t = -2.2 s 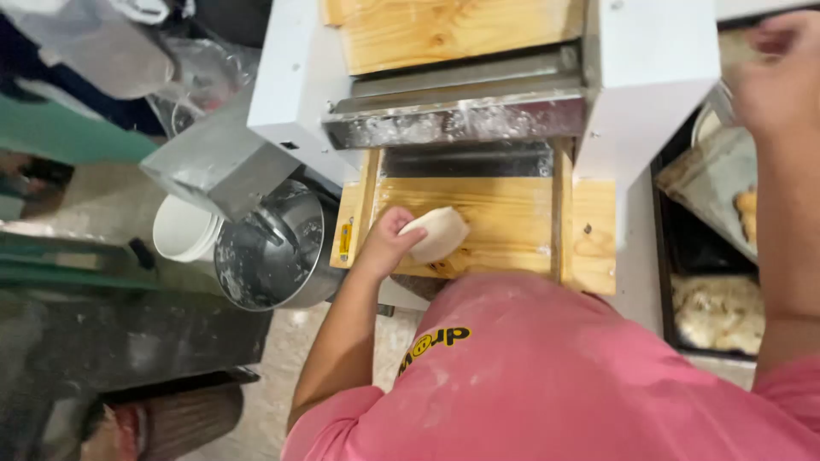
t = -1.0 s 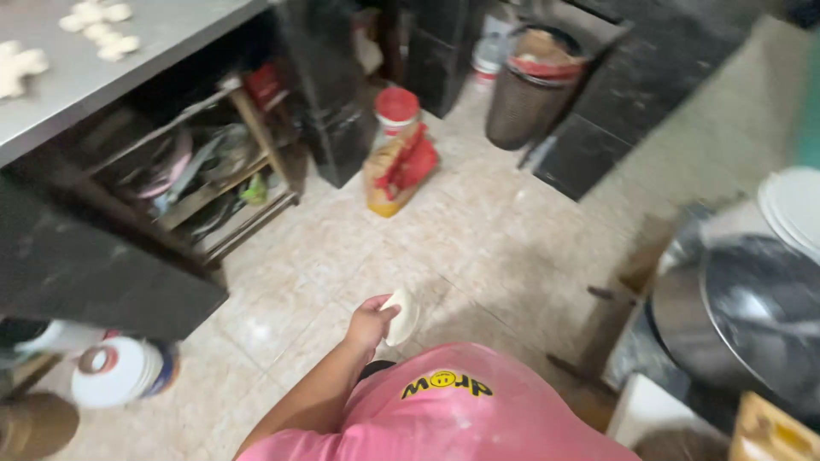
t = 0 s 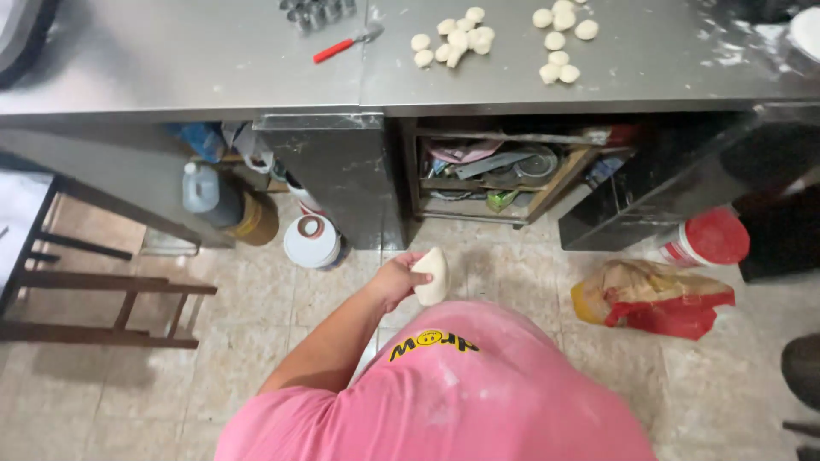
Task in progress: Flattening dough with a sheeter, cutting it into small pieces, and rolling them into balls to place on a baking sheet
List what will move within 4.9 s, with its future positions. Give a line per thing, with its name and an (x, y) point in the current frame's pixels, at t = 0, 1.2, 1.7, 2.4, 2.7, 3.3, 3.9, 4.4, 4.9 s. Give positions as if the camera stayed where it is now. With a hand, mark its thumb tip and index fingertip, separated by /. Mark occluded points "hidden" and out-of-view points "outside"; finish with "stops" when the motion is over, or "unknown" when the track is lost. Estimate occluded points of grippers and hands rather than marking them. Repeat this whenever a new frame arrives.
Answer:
flattened dough piece: (430, 275) (193, 138) (264, 51) (266, 67) (266, 67) (266, 67) (266, 67) (283, 75) (272, 61)
metal multi-ring dough cutter: (318, 10) (318, 10) (318, 10) (310, 20) (295, 58) (295, 62) (296, 60) (324, 48) (328, 48)
red-handled fork: (346, 45) (348, 52) (394, 42) stops
left hand: (435, 283)/(431, 262) (191, 136)/(187, 112) (259, 73)/(264, 70) (255, 96)/(254, 77) (242, 85)/(237, 67) (253, 96)/(246, 59) (247, 82)/(239, 57) (291, 72)/(285, 63) (263, 64)/(252, 53)
right hand: (660, 396)/(675, 388) (293, 106)/(311, 73) (348, 52)/(350, 25) (346, 50)/(352, 44) (329, 86)/(337, 80) (327, 90)/(337, 86) (329, 89)/(338, 86) (352, 86)/(361, 84) (356, 87)/(364, 85)

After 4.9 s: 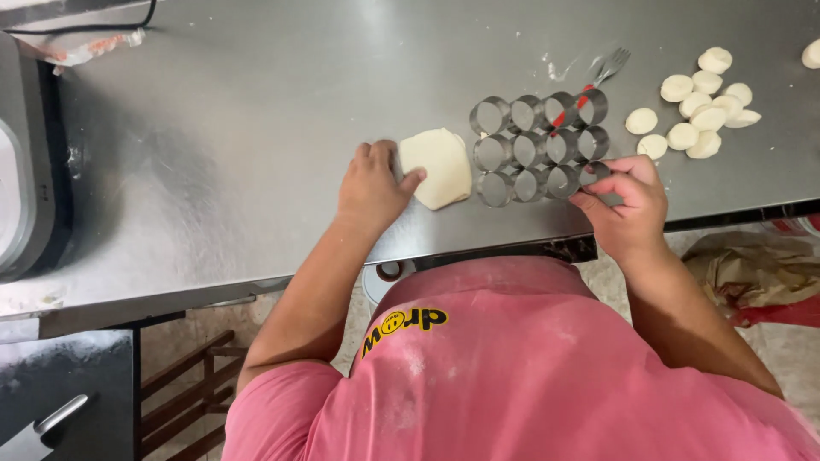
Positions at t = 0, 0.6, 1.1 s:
metal multi-ring dough cutter: (539, 147) (471, 160) (464, 158)
left hand: (421, 174)/(393, 152) (415, 184)/(401, 138) (440, 219)/(401, 134)
right hand: (572, 192)/(590, 190) (516, 190)/(531, 184) (508, 191)/(523, 184)

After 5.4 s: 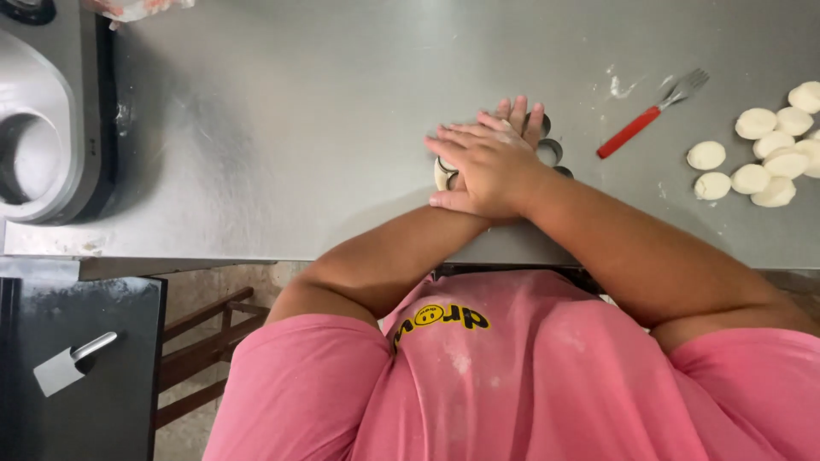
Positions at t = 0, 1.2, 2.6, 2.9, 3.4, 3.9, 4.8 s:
metal multi-ring dough cutter: (502, 151) (512, 171) (500, 149) (519, 131) (581, 113) (574, 97) (614, 85)
small dough round: hidden hidden (450, 148) (477, 146) (476, 153) hidden hidden
lump of dough scraps: hidden hidden hidden (406, 179) (404, 185) (412, 189) (428, 197)
left hand: (425, 206)/(432, 146) (487, 124)/(464, 92) (440, 183)/(426, 181) (411, 181)/(402, 181) (425, 184)/(408, 163) (526, 125)/(522, 90) (584, 170)/(557, 136)
right hand: (425, 181)/(425, 116) (468, 188)/(473, 118) (556, 166)/(563, 162) (573, 153)/(585, 150) (620, 144)/(635, 152) (619, 131)/(632, 137) (656, 123)/(662, 134)

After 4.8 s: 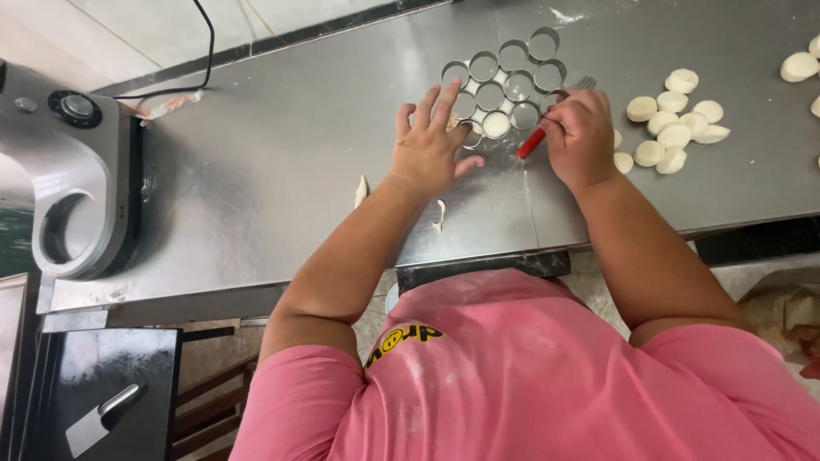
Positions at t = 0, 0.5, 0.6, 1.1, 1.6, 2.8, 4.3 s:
metal multi-ring dough cutter: (504, 90) (500, 87) (503, 85) (497, 85) (494, 93) (474, 131) (468, 136)
left hand: (487, 156)/(466, 135) (511, 166)/(488, 137) (504, 154)/(487, 122) (498, 158)/(467, 137) (500, 152)/(463, 127) (481, 169)/(463, 137) (435, 148)/(441, 137)
right hand: (547, 113)/(552, 120) (548, 115)/(551, 122) (549, 115)/(552, 121) (543, 116)/(546, 125) (541, 123)/(547, 132) (519, 145)/(527, 152) (510, 150)/(521, 147)

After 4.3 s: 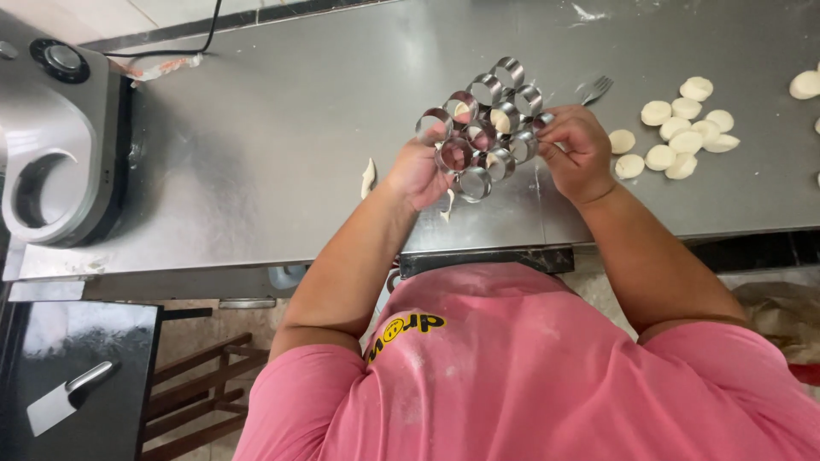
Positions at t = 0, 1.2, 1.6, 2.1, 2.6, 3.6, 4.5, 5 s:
metal multi-ring dough cutter: (483, 128) (571, 26) stops
lump of dough scraps: (368, 178) (368, 178) (367, 179) (367, 182) (363, 189) (504, 309) hidden hidden
left hand: (458, 135)/(465, 125) (339, 201)/(340, 195) (356, 204)/(360, 182) (365, 201)/(363, 194) (361, 200)/(355, 187) (492, 316)/(506, 312) outside outside
right hand: (534, 144)/(544, 143) (527, 89)/(521, 91) (511, 156)/(509, 146) (476, 177)/(477, 164) (467, 218)/(450, 196) (506, 282)/(486, 280) outside outside

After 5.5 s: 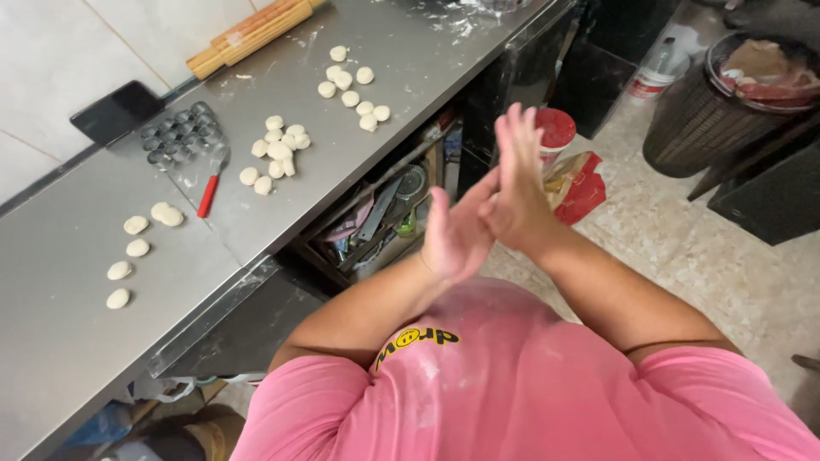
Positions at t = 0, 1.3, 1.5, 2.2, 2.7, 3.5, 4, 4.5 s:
lump of dough scraps: hidden (275, 241) (259, 250) (233, 251) (194, 269) (84, 350) (8, 406) hidden
small dough lump: hidden hidden hidden (246, 235) (258, 194) (249, 186) (163, 279) hidden
left hand: (430, 187)/(499, 168) (272, 253)/(268, 225) (259, 251)/(255, 241) (250, 252)/(239, 244) (204, 271)/(200, 258) (151, 318)/(164, 324) (15, 399)/(3, 400) outside
right hand: (481, 226)/(499, 129) (258, 266)/(226, 209) (256, 267)/(232, 245) (240, 253)/(235, 242) (253, 206)/(248, 196) (231, 173)/(246, 177) (165, 286)/(142, 287) (62, 415)/(36, 379)

